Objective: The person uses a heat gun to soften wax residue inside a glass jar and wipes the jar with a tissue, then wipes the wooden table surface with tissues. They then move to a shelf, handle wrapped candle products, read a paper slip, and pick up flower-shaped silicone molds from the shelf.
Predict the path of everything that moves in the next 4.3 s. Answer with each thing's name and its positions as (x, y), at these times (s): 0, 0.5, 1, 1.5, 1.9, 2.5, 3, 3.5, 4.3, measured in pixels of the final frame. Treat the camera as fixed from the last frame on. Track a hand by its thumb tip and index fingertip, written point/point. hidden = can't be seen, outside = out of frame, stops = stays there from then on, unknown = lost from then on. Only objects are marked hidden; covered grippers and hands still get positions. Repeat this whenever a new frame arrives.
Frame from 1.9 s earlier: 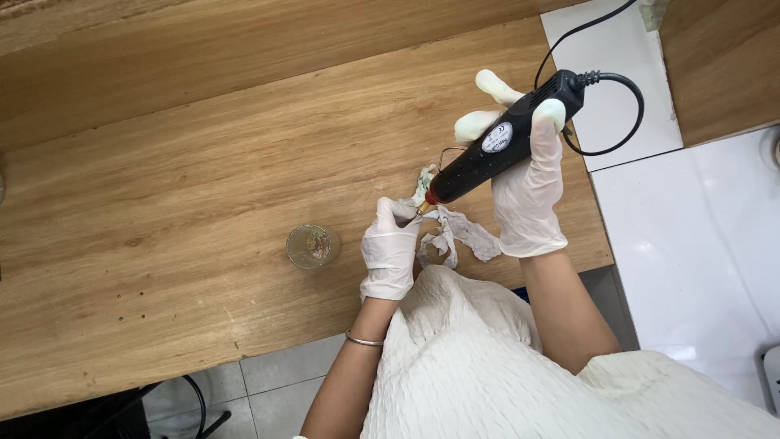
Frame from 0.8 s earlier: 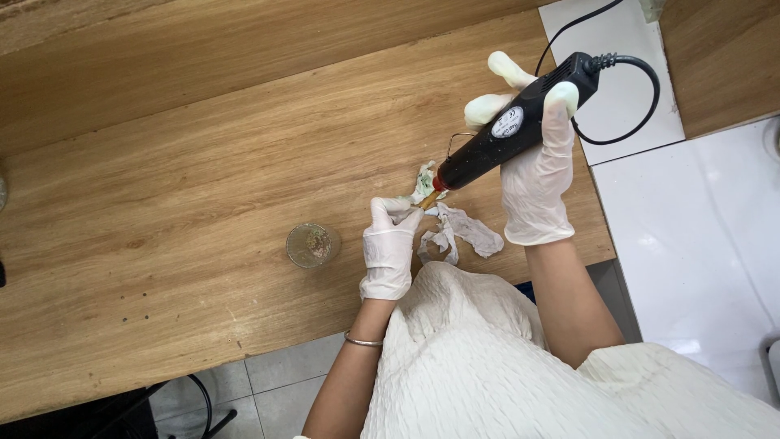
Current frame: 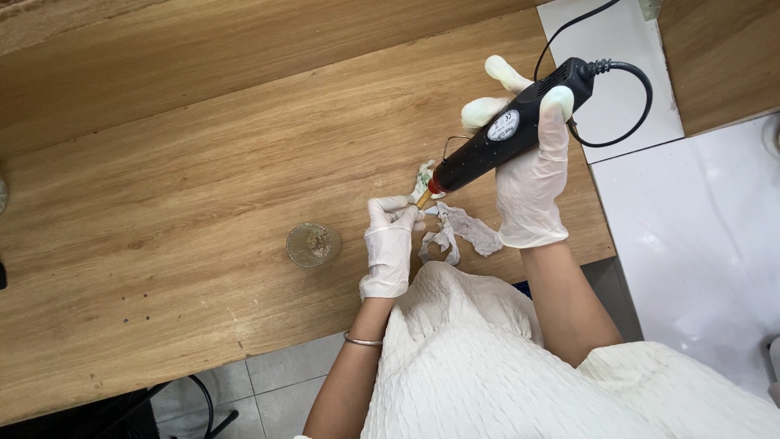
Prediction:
black heat gun with red nozzle: (511, 129) (525, 121) (530, 120) (526, 122) (521, 124) (500, 133) (500, 115) (524, 152) (506, 160)
wooden-handled awl: (422, 200) (430, 197) (427, 197) (418, 192) (423, 201) (425, 205) (404, 215) (397, 220) (408, 189)
white tissue: (461, 230) (461, 230) (461, 230) (461, 230) (461, 230) (461, 230) (461, 230) (461, 230) (411, 215)
left hand: (412, 208)/(404, 202) (414, 213)/(403, 205) (411, 214)/(404, 207) (419, 215)/(400, 205) (419, 219)/(402, 207) (421, 217)/(407, 208) (400, 234)/(385, 227) (394, 244)/(380, 235) (406, 230)/(388, 221)
right hand: (564, 101)/(501, 69) (576, 92)/(523, 60) (585, 93)/(534, 60) (585, 92)/(526, 59) (585, 96)/(515, 65) (533, 109)/(495, 66) (481, 117)/(491, 120) (465, 139)/(514, 94) (401, 210)/(412, 202)

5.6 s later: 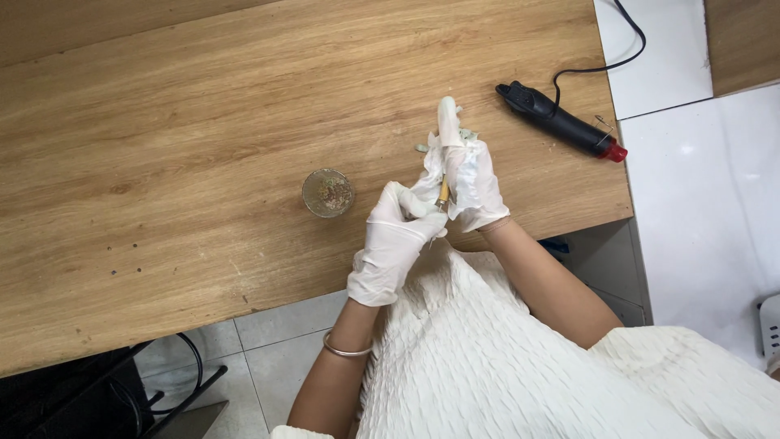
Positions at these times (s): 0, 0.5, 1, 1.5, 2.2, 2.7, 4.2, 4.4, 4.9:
wooden-handled awl: (442, 194) (435, 144) (438, 195) (437, 133) (433, 142) (435, 143) (521, 116) (512, 135) (572, 137)
white tissue: (446, 171) (429, 181) (409, 169) (448, 163) (463, 208) (485, 208) (529, 160) (533, 183) (533, 183)
left hand: (441, 214)/(416, 211) (432, 206)/(420, 202) (437, 228)/(411, 225) (438, 187)/(412, 189) (447, 120)/(470, 134) (436, 113)/(455, 116) (530, 156)/(550, 115) (530, 148)/(545, 106) (638, 157)/(670, 130)
right hand: (446, 109)/(429, 140) (407, 144)/(423, 120) (423, 124)/(420, 145) (454, 129)/(429, 144) (456, 153)/(446, 200) (485, 173)/(455, 166) (542, 170)/(571, 140) (594, 165)/(615, 165) (584, 159)/(559, 156)

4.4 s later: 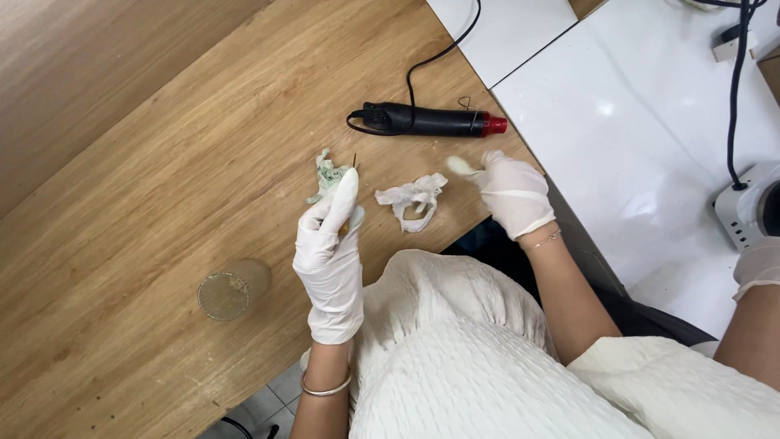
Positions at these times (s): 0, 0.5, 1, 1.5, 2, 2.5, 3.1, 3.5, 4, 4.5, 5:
wooden-handled awl: (349, 201) (420, 169) (591, 131) (578, 113) stops
white tissue: (412, 199) (412, 199) (412, 199) (412, 199) (412, 199) (407, 206) (440, 183) (399, 236) (451, 222) (405, 226) (472, 144)
green-stained crumpled tissue: (327, 177) (327, 177) (327, 177) (327, 177) (327, 177) (309, 167) (312, 239) (390, 266) (338, 255) (308, 233) (283, 212)
left hand: (362, 216)/(347, 181) (462, 194)/(476, 162) (512, 199)/(505, 143) (602, 211)/(552, 194) (463, 251)/(441, 258) (317, 157)/(320, 163) (322, 250)/(317, 232) (391, 267)/(380, 255) (340, 258)/(336, 253) (332, 256)/(312, 228) (297, 284)/(188, 312)
right hand: (465, 174)/(488, 164) (438, 186)/(424, 183) (603, 99)/(600, 124) (550, 47)/(553, 38) (396, 170)/(370, 152) (421, 196)/(419, 167) (430, 205)/(428, 190) (405, 279)/(375, 252) (458, 247)/(440, 225) (426, 220)/(419, 237) (475, 129)/(468, 127)

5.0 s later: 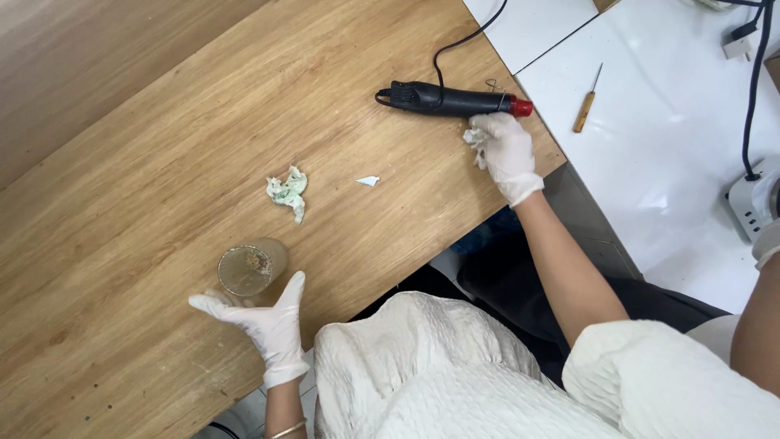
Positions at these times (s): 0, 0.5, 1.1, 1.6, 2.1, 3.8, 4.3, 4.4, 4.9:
black heat gun with red nozzle: (457, 101) (433, 61) (441, 67) (441, 67) (441, 43) outside outside outside outside
white tissue: (477, 141) (497, 78) (491, 123) (573, 67) (593, 44) (395, 108) (378, 27) (382, 10) (411, 138)
ribbed glass jar: (251, 268) (265, 293) (362, 333) (464, 209) (446, 102) hidden hidden hidden (433, 299)
left hand: (301, 276)/(192, 300) (304, 285)/(231, 272) (399, 327)/(340, 300) (490, 226)/(460, 167) (478, 109)/(448, 70) unknown
right hand: (481, 125)/(474, 123) (487, 89)/(488, 61) (493, 137)/(487, 112) (580, 64)/(590, 45) (620, 35)/(612, 21) (424, 121)/(380, 108) (381, 17)/outside outside (414, 138)/(388, 137)

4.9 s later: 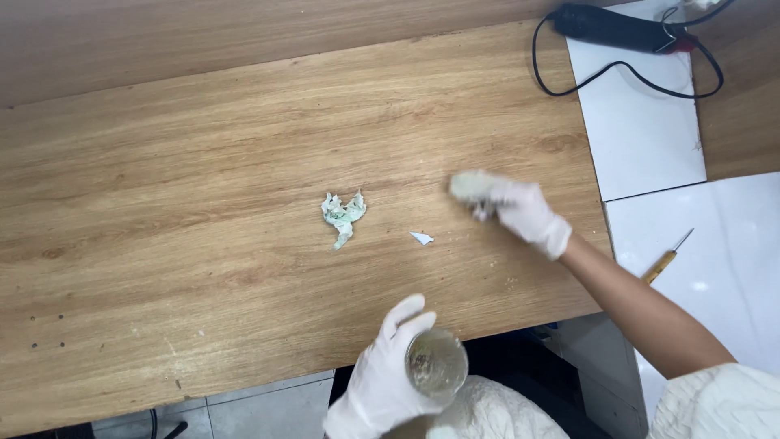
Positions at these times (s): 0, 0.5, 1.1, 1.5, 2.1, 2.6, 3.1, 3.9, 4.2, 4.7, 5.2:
white tissue: (473, 198) (438, 224) (399, 246) (414, 165) (473, 163) (538, 178) (604, 215) (492, 309) (525, 275) (487, 274) (461, 341)
green-stained crumpled tissue: (344, 215) (344, 215) (346, 210) (315, 199) stops
ribbed glass jar: (436, 365) (454, 296) (357, 273) (360, 258) (354, 364) (398, 408) (421, 405) (452, 376) (447, 368) (445, 363) (439, 361)
small white paper scrap: (422, 238) (403, 240) (346, 232) (312, 228) stops
left hand: (448, 404)/(427, 318) (472, 335)/(463, 285) (384, 297)/(351, 245) (388, 288)/(354, 227) (385, 387)/(351, 324) outside/(393, 365) outside/(418, 363) (473, 409)/(448, 356) (474, 392)/(439, 353) (470, 381)/(436, 342) (466, 380)/(431, 341)
right hand: (483, 200)/(460, 189) (467, 239)/(429, 232) (425, 256)/(383, 250) (436, 181)/(399, 158) (487, 189)/(454, 160) (533, 205)/(513, 175) (587, 233)/(583, 202) (498, 329)/(496, 297) (525, 277)/(531, 254) (491, 283)/(485, 263) (458, 355)/(453, 336)

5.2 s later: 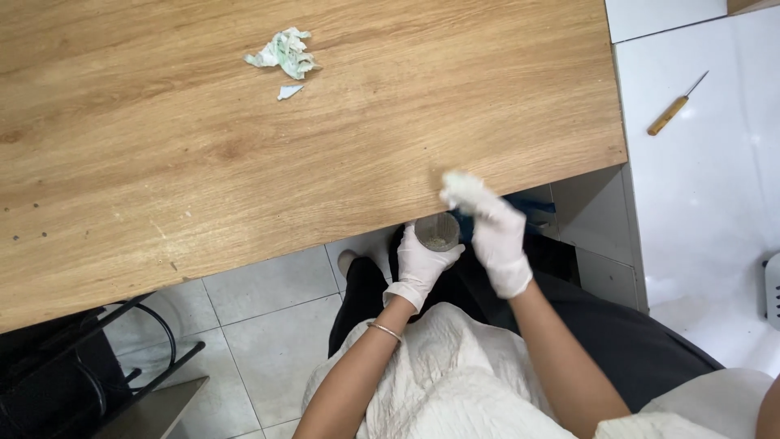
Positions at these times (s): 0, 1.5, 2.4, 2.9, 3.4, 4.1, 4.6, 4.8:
white tissue: (458, 191) (299, 254) (222, 198) (254, 60) (219, 210) (195, 167) (171, 75) (195, 286)
green-stained crumpled tissue: (284, 52) (284, 52) (284, 52) (288, 34) outside stops
ribbed glass jar: (436, 232) hidden (272, 270) (270, 281) (267, 282) (252, 283) (253, 286) hidden
left hand: (464, 245)/(427, 215) (350, 256)/(324, 244) (296, 282)/(265, 259) (292, 294)/(255, 267) (290, 287)/(252, 266) (275, 286)/(241, 268) (274, 296)/(236, 272) (274, 295)/(255, 276)
right hand: (456, 206)/(450, 187) (321, 267)/(276, 264) (219, 221)/(186, 166) (262, 62)/(246, 49) (252, 224)/(195, 218) (224, 178)/(176, 176) (215, 98)/(146, 77) (243, 280)/(174, 287)

